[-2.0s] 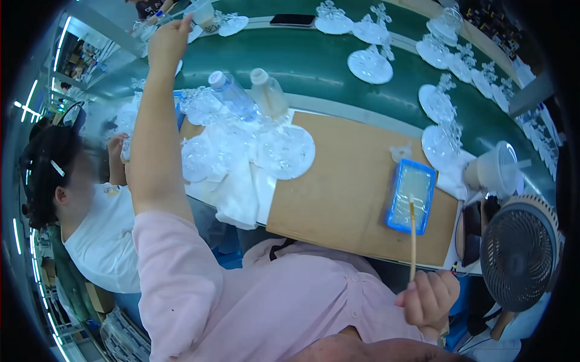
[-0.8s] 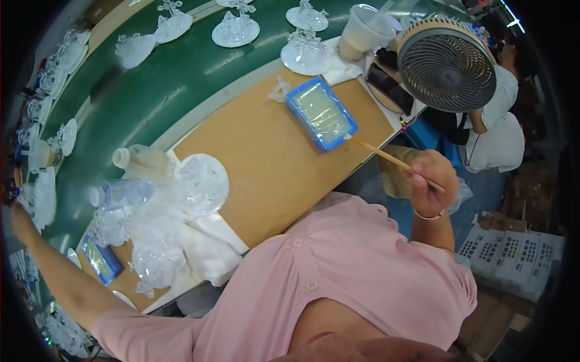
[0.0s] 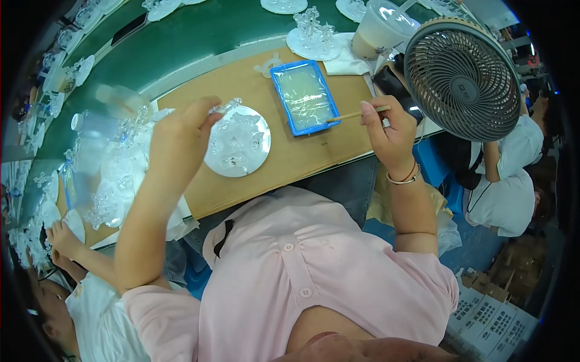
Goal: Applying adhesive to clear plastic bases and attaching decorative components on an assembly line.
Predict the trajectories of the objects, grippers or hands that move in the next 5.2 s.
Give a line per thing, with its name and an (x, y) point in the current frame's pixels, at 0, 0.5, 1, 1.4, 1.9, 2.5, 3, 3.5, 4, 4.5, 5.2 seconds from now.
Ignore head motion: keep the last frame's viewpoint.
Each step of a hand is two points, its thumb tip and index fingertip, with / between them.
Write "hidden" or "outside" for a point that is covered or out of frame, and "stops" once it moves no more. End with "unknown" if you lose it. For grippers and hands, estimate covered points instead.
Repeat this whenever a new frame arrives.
thin wooden glue brush: (357, 114) (351, 108) (359, 123) (304, 143) (286, 155) (277, 159) (252, 161) (250, 138) (288, 143) (275, 151) (302, 135)
clear plastic ornament on round base: (237, 139) (244, 140) (251, 141) (252, 143) (248, 142) (241, 143) (240, 143) (241, 144) (242, 142) (247, 143) (250, 144)
left hand: (217, 115)/(216, 103) (216, 135)/(211, 125) (225, 138)/(220, 131) (226, 138)/(223, 128) (228, 138)/(224, 130) (231, 140)/(228, 130) (227, 146)/(227, 130) (230, 144)/(229, 130) (231, 139)/(228, 129) (225, 144)/(226, 131) (224, 141)/(221, 135)
right hand: (364, 106)/(367, 107) (371, 89)/(369, 95) (398, 105)/(394, 108) (316, 139)/(320, 138) (291, 152)/(295, 151) (291, 161)/(292, 156) (265, 170)/(264, 165) (254, 150)/(255, 143) (296, 140)/(299, 137) (281, 153)/(282, 150) (313, 132)/(313, 130)

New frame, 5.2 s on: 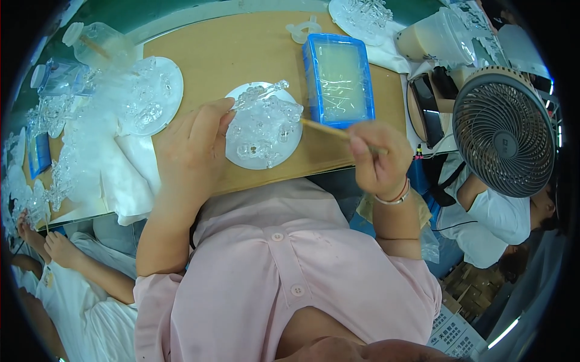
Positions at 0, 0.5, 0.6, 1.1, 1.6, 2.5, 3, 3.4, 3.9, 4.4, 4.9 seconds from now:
thin wooden glue brush: (339, 133) (311, 173) (305, 166) (328, 169) (390, 141) (332, 146) (331, 161) (338, 146) (318, 171) (310, 169) (325, 172)
clear plastic ornament on round base: (264, 126) (261, 128) (261, 128) (259, 125) (258, 122) (256, 123) (252, 133) (251, 131) (251, 124) (252, 124) (254, 130)
left hand: (227, 115)/(226, 106) (218, 121)/(216, 112) (219, 122)/(217, 113) (217, 125)/(213, 115) (219, 146)/(219, 73) (216, 153)/(237, 92) (233, 158)/(227, 113) (243, 156)/(229, 114) (252, 147)/(230, 105) (244, 171)/(229, 102) (236, 157)/(223, 122)
right hand: (353, 134)/(354, 132) (327, 189)/(328, 188) (321, 183)/(324, 179) (345, 182)/(348, 177) (411, 150)/(409, 143) (350, 149)/(350, 149) (343, 159)/(346, 160) (349, 144)/(350, 144) (338, 179)/(339, 180) (331, 180)/(332, 180) (343, 178)/(342, 176)

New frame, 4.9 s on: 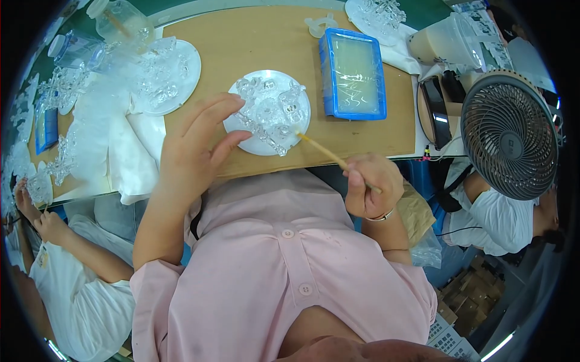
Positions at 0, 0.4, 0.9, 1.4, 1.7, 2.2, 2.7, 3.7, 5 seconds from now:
thin wooden glue brush: (336, 160) (307, 168) (405, 140) (398, 152) (344, 154) (350, 146) (335, 169) (344, 168) (415, 159)
clear plastic ornament on round base: (269, 113) (267, 116) (273, 101) (274, 102) (275, 105) (272, 110) (276, 117) (281, 116) outside
left hand: (249, 139)/(240, 103) (244, 136)/(239, 118) (262, 137)/(257, 123) (258, 147)/(247, 132) (258, 147)/(250, 126) (254, 131)/(251, 111) (266, 138)/(263, 127) (278, 146)/(271, 137) (238, 18)/outside
right hand: (354, 167)/(353, 165) (322, 181)/(322, 180) (433, 150)/(429, 146) (433, 170)/(424, 163) (352, 154)/(355, 157) (367, 144)/(365, 146) (349, 169)/(348, 171) (359, 171)/(356, 170) (447, 200)/(442, 184)

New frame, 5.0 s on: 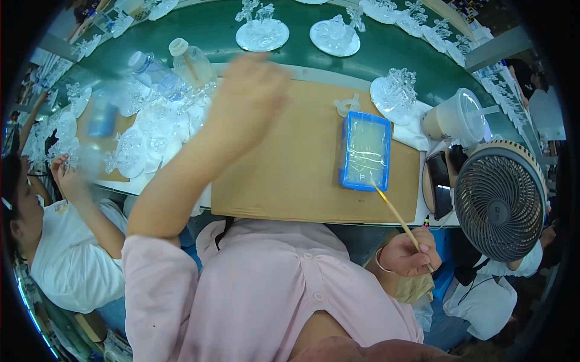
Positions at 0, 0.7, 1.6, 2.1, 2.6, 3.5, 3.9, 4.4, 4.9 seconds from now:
thin wooden glue brush: (401, 224) (389, 198) (395, 187) (382, 217) (308, 205) (299, 196) (277, 189) (283, 175) (324, 187)
clear plastic ornament on round base: (195, 113) (282, 168) (281, 172) (282, 172) (283, 172) (277, 172) (277, 171) (278, 172) (284, 173)
left hand: (281, 94)/(284, 75) (269, 146)/(270, 126) (251, 157)/(250, 145) (258, 155)/(260, 145) (259, 157)/(260, 148) (267, 161)/(270, 152) stops
right hand: (424, 261)/(423, 247) (403, 203)/(411, 202) (413, 191)/(415, 186) (421, 231)/(421, 226) (317, 221)/(324, 222) (303, 199)/(310, 197) (276, 211)/(277, 210) (294, 193)/(288, 188) (334, 191)/(337, 187)

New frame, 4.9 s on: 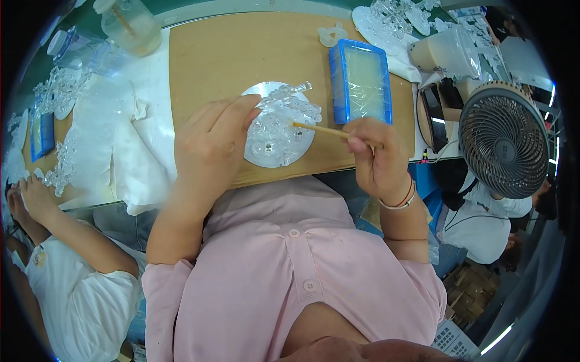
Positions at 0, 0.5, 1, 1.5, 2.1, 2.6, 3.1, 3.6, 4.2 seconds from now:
thin wooden glue brush: (335, 133) (357, 116) (343, 163) (347, 157) (344, 133) (344, 165) (348, 151) (391, 165) (429, 158)
clear plastic ornament on round base: (278, 124) (283, 123) (282, 124) (276, 125) (279, 129) (281, 125) (279, 122) (284, 114) (224, 102)
left hand: (251, 113)/(253, 100) (245, 109)/(247, 99) (242, 112)/(239, 103) (233, 127)/(228, 104) (229, 146)/(269, 93) (249, 170)/(258, 102) (268, 166)/(260, 107) (267, 159)/(226, 102) (260, 198)/(268, 234)
right hand: (348, 136)/(353, 130) (371, 124)/(375, 118) (355, 178)/(363, 176) (357, 169)/(366, 167) (354, 146)/(360, 143) (356, 170)/(363, 168) (356, 164)/(364, 161) (428, 201)/(432, 182) (460, 204)/(462, 188)

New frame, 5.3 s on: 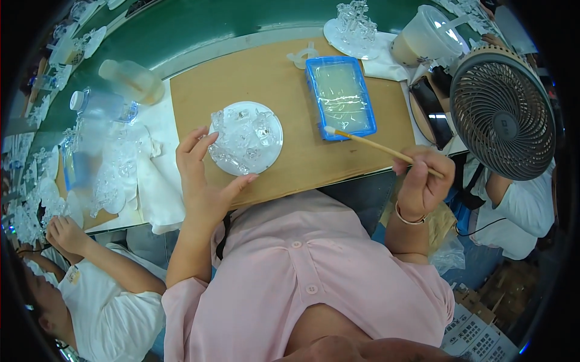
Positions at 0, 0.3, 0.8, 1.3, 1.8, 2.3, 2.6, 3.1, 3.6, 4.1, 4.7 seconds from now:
thin wooden glue brush: (384, 151) (322, 161) (320, 149) (312, 159) (311, 174) (308, 177) (315, 179) (375, 138) (337, 163) (345, 147) (323, 178)
clear plastic ornament on round base: (246, 138) (250, 140) (249, 140) (252, 141) (250, 147) (254, 148) (257, 143) (260, 146) (267, 147) (271, 146) (274, 142)
left hand: (249, 174)/(215, 134) (258, 179)/(221, 137) (236, 170)/(213, 135) (234, 163)/(220, 139) (239, 167)/(229, 155) (254, 171)/(245, 162) (268, 171)/(258, 159) (240, 160)/(238, 150) (258, 172)/(253, 164) (261, 169)/(255, 163) (270, 166)/(262, 158)
right hand: (410, 161)/(412, 153) (337, 164)/(341, 156) (332, 151)/(335, 147) (324, 173)/(325, 172) (328, 180)/(328, 179) (326, 189)/(327, 187) (343, 189)/(345, 188) (402, 141)/(405, 139) (351, 158)/(354, 153) (354, 146)/(356, 142) (338, 184)/(342, 183)

